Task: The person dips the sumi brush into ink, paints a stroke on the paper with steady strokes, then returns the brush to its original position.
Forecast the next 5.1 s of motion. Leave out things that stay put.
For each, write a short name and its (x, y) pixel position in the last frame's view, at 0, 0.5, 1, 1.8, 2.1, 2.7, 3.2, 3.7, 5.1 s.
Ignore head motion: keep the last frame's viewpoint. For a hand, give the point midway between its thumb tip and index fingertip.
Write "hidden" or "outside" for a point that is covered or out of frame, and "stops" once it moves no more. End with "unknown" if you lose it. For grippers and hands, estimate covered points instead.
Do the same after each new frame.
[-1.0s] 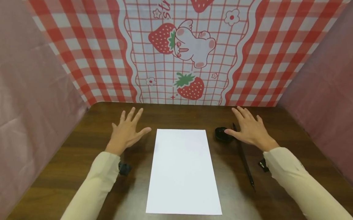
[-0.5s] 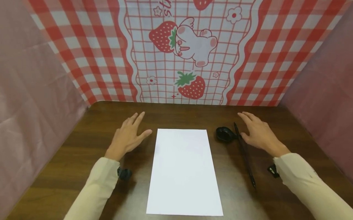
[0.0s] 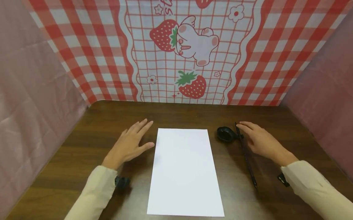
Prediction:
black sumi brush: (246, 157) (246, 157) (246, 157) (246, 157) (246, 157) (246, 157) (244, 156) (246, 156) (249, 133)
left hand: (157, 132) (163, 153) (165, 165) unknown
right hand: (245, 133) (244, 144) (244, 149) (243, 153) (244, 153) (245, 153) (245, 154) (246, 154) (253, 132)

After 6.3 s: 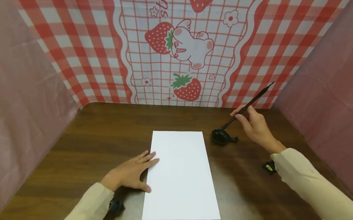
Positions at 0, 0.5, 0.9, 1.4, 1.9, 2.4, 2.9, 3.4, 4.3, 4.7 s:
black sumi brush: (245, 108) (240, 108) (236, 109) (228, 105) (213, 105) (203, 109) (191, 111) (197, 109) (209, 105) (218, 105)
right hand: (238, 114) (235, 113) (230, 113) (222, 113) (210, 112) (200, 115) (190, 117) (195, 115) (208, 110) (216, 109)

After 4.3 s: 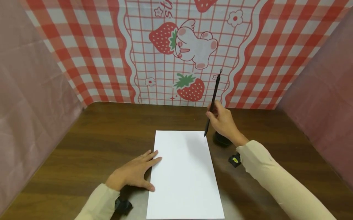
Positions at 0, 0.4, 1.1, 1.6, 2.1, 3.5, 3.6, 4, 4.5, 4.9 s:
black sumi brush: (212, 105) (221, 105) (233, 109) (237, 112) (239, 110) (242, 112) stops
right hand: (211, 110) (220, 110) (231, 113) (234, 115) (236, 114) (239, 114) stops

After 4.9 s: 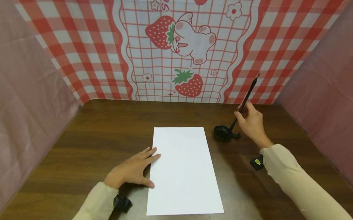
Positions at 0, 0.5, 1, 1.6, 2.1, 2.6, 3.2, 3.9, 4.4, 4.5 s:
black sumi brush: (243, 106) (244, 105) (244, 107) (244, 105) (245, 106) (243, 106) (245, 103) (236, 95) (216, 94) (212, 95)
right hand: (240, 110) (242, 110) (242, 110) (242, 110) (243, 110) (241, 110) (242, 108) (234, 101) (215, 101) (210, 102)

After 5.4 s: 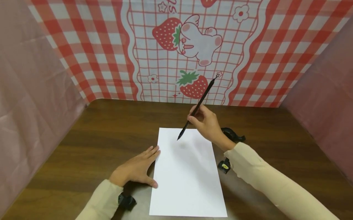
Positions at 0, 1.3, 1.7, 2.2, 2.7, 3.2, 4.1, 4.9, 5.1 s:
black sumi brush: (196, 109) (178, 121) (174, 122) (172, 123) (173, 123) (174, 123) (177, 123) stops
right hand: (192, 115) (176, 126) (173, 127) (172, 127) (172, 128) (173, 129) (176, 129) stops

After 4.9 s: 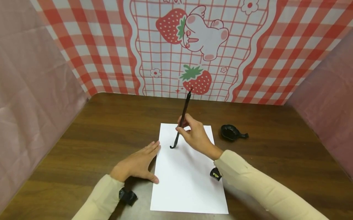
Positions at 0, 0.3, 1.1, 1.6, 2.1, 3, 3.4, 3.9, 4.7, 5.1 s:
black sumi brush: (182, 120) (182, 120) (185, 121) (187, 121) (189, 121) (196, 122) (198, 122) (200, 122) (204, 122) (205, 122)
right hand: (181, 126) (181, 126) (184, 126) (186, 126) (188, 127) (195, 127) (196, 127) (198, 127) (202, 128) (204, 127)

